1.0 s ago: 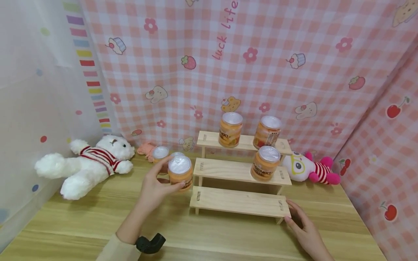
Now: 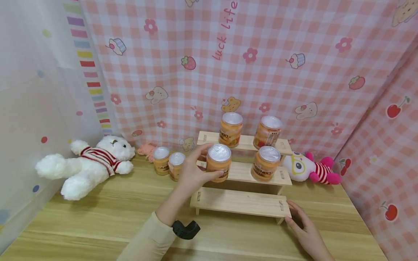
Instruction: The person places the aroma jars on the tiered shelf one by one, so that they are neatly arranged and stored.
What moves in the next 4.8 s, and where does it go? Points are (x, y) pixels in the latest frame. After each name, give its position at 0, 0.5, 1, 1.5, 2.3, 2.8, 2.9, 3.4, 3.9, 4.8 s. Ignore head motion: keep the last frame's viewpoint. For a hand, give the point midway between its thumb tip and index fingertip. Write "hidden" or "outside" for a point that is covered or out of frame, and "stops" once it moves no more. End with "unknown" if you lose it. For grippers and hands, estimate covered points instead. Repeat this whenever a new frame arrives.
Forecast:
orange aroma jar with silver lid: (219, 162) (230, 160) stops
left hand: (217, 157) (229, 154) (228, 153) (226, 153) (197, 157) (176, 158) (173, 158) (162, 155) stops

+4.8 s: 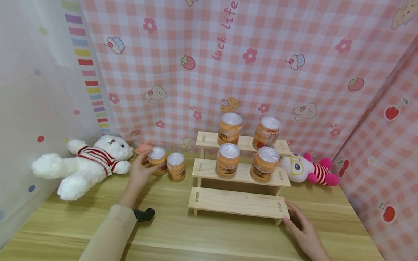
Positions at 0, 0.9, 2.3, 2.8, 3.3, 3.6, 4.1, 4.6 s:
orange aroma jar with silver lid: (158, 161) (152, 157) (189, 178) (217, 188) (241, 196) (254, 197) (262, 197) (264, 197)
left hand: (158, 156) (152, 152) (187, 174) (215, 184) (239, 191) (251, 191) (261, 192) (262, 192)

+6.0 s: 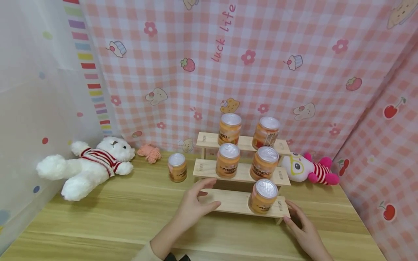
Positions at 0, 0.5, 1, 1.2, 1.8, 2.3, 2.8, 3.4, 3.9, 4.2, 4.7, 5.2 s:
orange aroma jar with silver lid: (178, 167) (178, 167) (178, 167) (178, 167) (177, 168) (177, 168) (174, 171) (177, 173) (198, 183) (210, 187) (224, 192) (227, 193)
left hand: (218, 187) (186, 175) (176, 165) (176, 162) (180, 160) (179, 161) (177, 163) (180, 167) (200, 176) (212, 181) (225, 185) (228, 187)

